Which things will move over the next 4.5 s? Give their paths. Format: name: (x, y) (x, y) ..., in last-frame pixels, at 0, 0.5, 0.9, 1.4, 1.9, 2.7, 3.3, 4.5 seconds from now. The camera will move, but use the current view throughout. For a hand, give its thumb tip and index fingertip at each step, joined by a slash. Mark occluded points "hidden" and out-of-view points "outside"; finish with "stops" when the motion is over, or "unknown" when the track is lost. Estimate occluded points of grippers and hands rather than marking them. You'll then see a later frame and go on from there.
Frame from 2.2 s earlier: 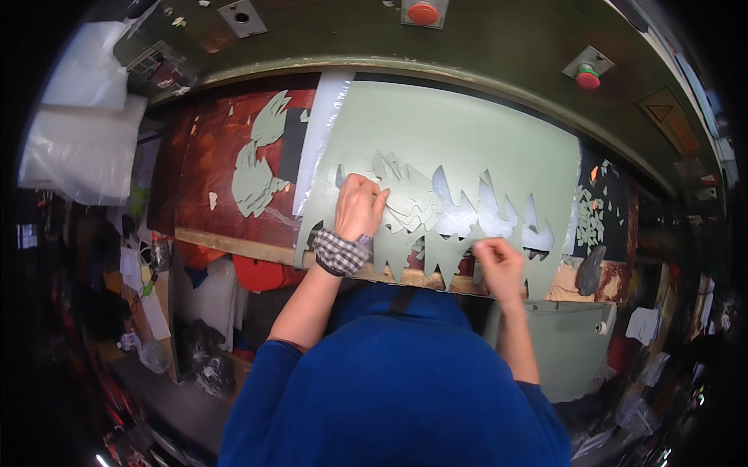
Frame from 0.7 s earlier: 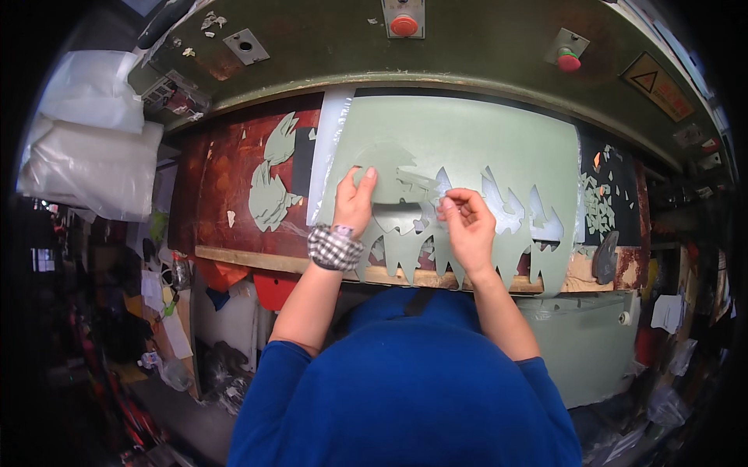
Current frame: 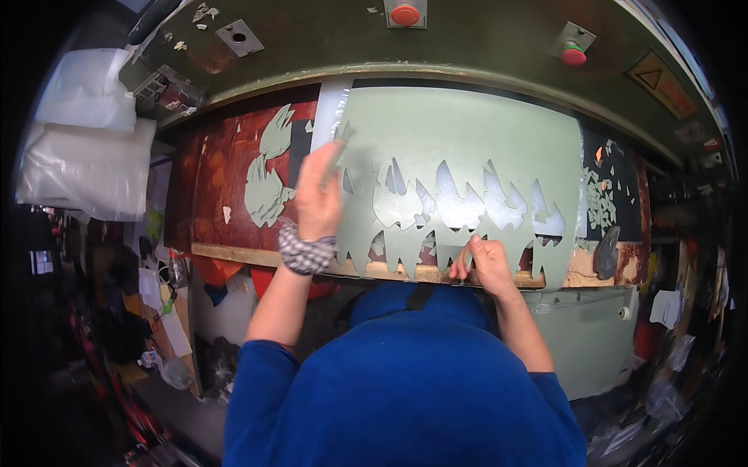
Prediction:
dark metal cutting die: (607, 252) (607, 252) (607, 252) (607, 252) (607, 252) (606, 243) (607, 271) (357, 162)
stack of pale green cut pieces: (347, 152) (359, 148) (361, 193) (240, 147) (272, 140) hidden hidden hidden
left hand: (343, 171)/(339, 144) (344, 167)/(344, 143) (354, 232)/(364, 201) (234, 173)/(230, 157) (320, 229)/(312, 218) (477, 183)/(479, 151) (455, 206)/(459, 203) (334, 183)/(325, 154)
right hand: (462, 240)/(458, 268) (463, 246)/(460, 249) (446, 249)/(444, 253) (508, 249)/(503, 252) (571, 250)/(577, 248) (590, 255)/(615, 251) (615, 282)/(607, 256) (381, 189)/(408, 143)

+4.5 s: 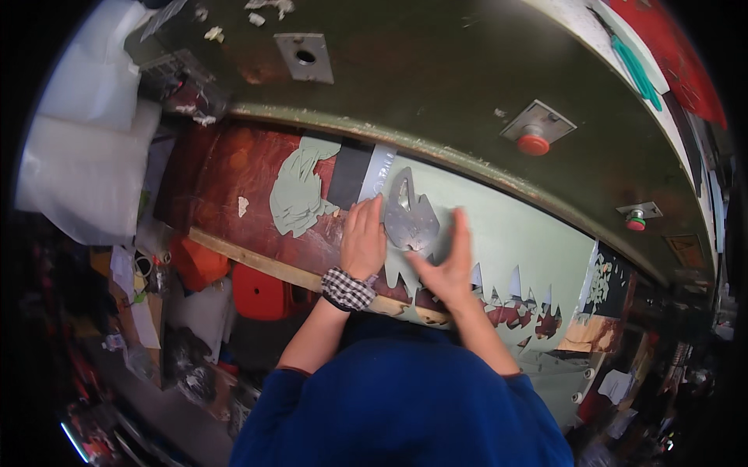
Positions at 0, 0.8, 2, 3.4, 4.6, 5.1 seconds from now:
dark metal cutting die: (410, 216) hidden (420, 232) hidden (469, 234) (541, 244)
large pale green sheet with cut-outs: (485, 251) (479, 215) (477, 227) stops
white cutting board: (485, 233) (478, 198) (485, 227) stops
red-brown sliding press table: (409, 243) (418, 220) (420, 247) stops
left hand: (377, 229)/(379, 197) (379, 170)/(371, 179) (391, 226)/(393, 224) (370, 174)/(363, 186) (374, 243)/(374, 230) (434, 236)/(431, 224)
right hand: (426, 249)/(469, 215) (596, 239)/(609, 247) (416, 263)/(457, 218) (612, 194)/(647, 227) (459, 266)/(505, 229) (532, 269)/(548, 249)

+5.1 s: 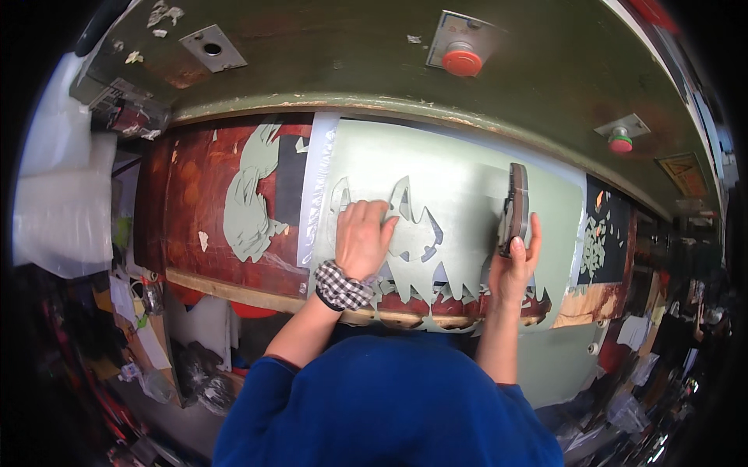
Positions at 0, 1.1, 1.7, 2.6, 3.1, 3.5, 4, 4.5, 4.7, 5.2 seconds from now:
dark metal cutting die: (514, 210) hidden hidden (487, 198) (523, 217) (552, 225) (552, 225) (552, 225) (552, 225) (527, 217)
large pale green sheet with cut-outs: (444, 216) (444, 216) (455, 217) (444, 217) (444, 217) (429, 232) (425, 220) (447, 214) (435, 214) (440, 221)
white cutting board: (442, 201) (442, 201) (458, 200) (447, 199) (447, 199) (442, 216) (431, 204) (448, 193) (437, 193) (436, 198)
red-brown sliding press table: (395, 224) (395, 224) (410, 227) (412, 224) (412, 224) (418, 241) (423, 226) (421, 220) (413, 221) (421, 223)
left hand: (389, 219)/(383, 207) (293, 215)/(291, 223) (302, 228)/(295, 241) (454, 221)/(453, 216) (426, 214)/(427, 208) (299, 236)/(294, 231) (298, 195)/(295, 209) (302, 224)/(299, 234) (299, 252)/(299, 259) (439, 238)/(437, 225)
right hand: (507, 240)/(527, 213) (605, 181)/(650, 211) (569, 257)/(574, 254) (493, 234)/(519, 201) (494, 246)/(545, 214) (569, 217)/(613, 214) (590, 189)/(637, 204) (561, 254)/(570, 251) (552, 258)/(581, 251) (508, 245)/(550, 209)

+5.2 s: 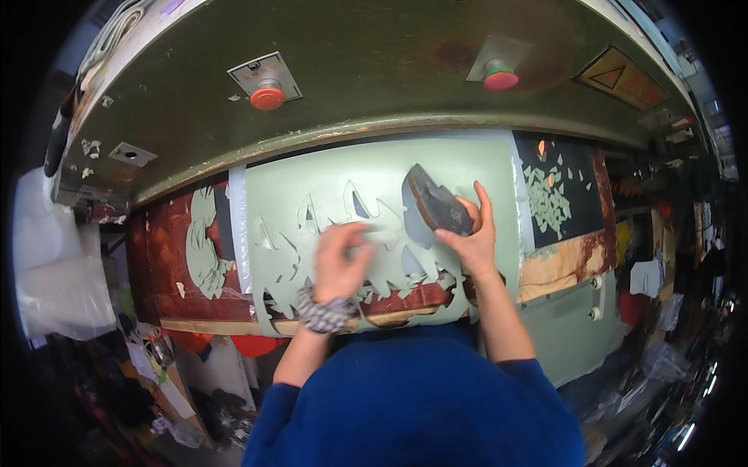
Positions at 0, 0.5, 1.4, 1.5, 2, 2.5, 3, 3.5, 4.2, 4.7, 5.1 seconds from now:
dark metal cutting die: (438, 202) (504, 188) (482, 197) (482, 197) (482, 197) (482, 197) (509, 204) (569, 225) (564, 249) stops
large pale green sheet with cut-outs: (380, 228) (380, 228) (386, 225) (379, 206) (394, 209) (382, 232) (396, 226) (396, 226) (396, 226) (398, 232) (397, 232)
stack of pale green cut pieces: hidden hidden hidden hidden hidden hidden hidden (469, 176) (440, 222) (443, 227) (417, 227)
white cutting board: (376, 208) (376, 208) (386, 211) (379, 192) (388, 197) (379, 213) (387, 186) stops
red-brown sliding press table: (368, 233) (368, 233) (384, 238) (377, 218) (379, 223) (373, 236) (370, 213) stops
left hand: (361, 245)/(356, 233) (418, 214)/(413, 211) (249, 264)/(250, 266) (254, 244)/(257, 251) (250, 234)/(252, 242) (240, 285)/(246, 285) (454, 213)/(452, 207) (460, 180)/(462, 191) (435, 255)/(444, 223) (431, 232)/(440, 221) (386, 216)/(407, 212)
right hand: (432, 233)/(475, 185) (518, 211)/(516, 186) (519, 149)/(586, 140) (515, 133)/(585, 134) (515, 199)/(524, 197) (494, 238)/(524, 209) (522, 224)/(538, 192) (584, 234)/(581, 217) (519, 253)/(536, 239) (540, 266)/(552, 257) (436, 269)/(455, 281)

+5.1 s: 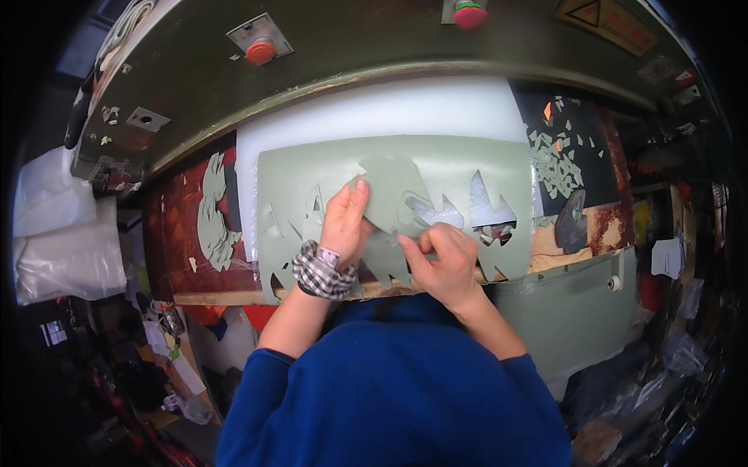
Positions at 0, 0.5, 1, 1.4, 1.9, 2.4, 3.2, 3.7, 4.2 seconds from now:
stack of pale green cut pieces: (393, 193) (308, 208) (374, 217) (286, 192) (301, 218) (322, 283) (274, 239) (290, 281) (279, 276)
left hand: (356, 182)/(383, 179) (303, 219)/(307, 205) (383, 248)/(383, 222) (283, 206)/(284, 185) (280, 224)/(288, 219) (288, 263)/(310, 260) (246, 242)/(256, 256) (269, 273)/(294, 263) (252, 277)/(269, 268)
right hand: (412, 236)/(433, 250) (424, 273)/(424, 269) (445, 222)/(424, 244) (394, 264)/(400, 257) (351, 266)/(357, 263) (356, 272)/(367, 296) (331, 283)/(346, 292) (309, 285)/(320, 307) (313, 282)/(336, 294)

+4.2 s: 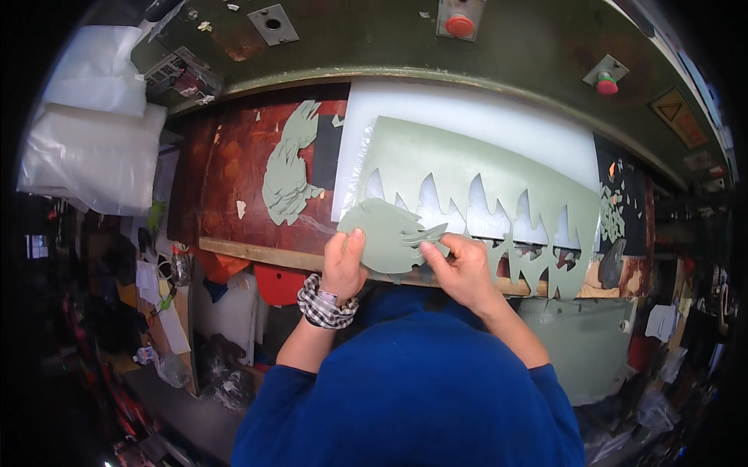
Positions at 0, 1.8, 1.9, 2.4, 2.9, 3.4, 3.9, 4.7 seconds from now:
dark metal cutting die: (611, 264) (621, 264) (619, 261) (618, 225) (529, 192) (436, 154) (402, 155) hidden
red-brown sliding press table: (423, 193) (423, 193) (423, 193) (423, 193) (423, 193) (423, 193) (423, 193) (388, 180)
left hand: (354, 229)/(374, 226) (353, 155)/(341, 145) (350, 156)/(338, 146) (360, 143)/(348, 135) (365, 150)/(354, 139) (364, 171)/(358, 152) (363, 177)/(362, 152) (373, 170)/(369, 178)
right hand: (431, 250)/(448, 269) (632, 279)/(624, 256) (627, 275)/(620, 253) (628, 246)/(619, 219) (512, 214)/(546, 191) (434, 184)/(461, 136) (417, 187)/(432, 139) (607, 144)/(640, 154)

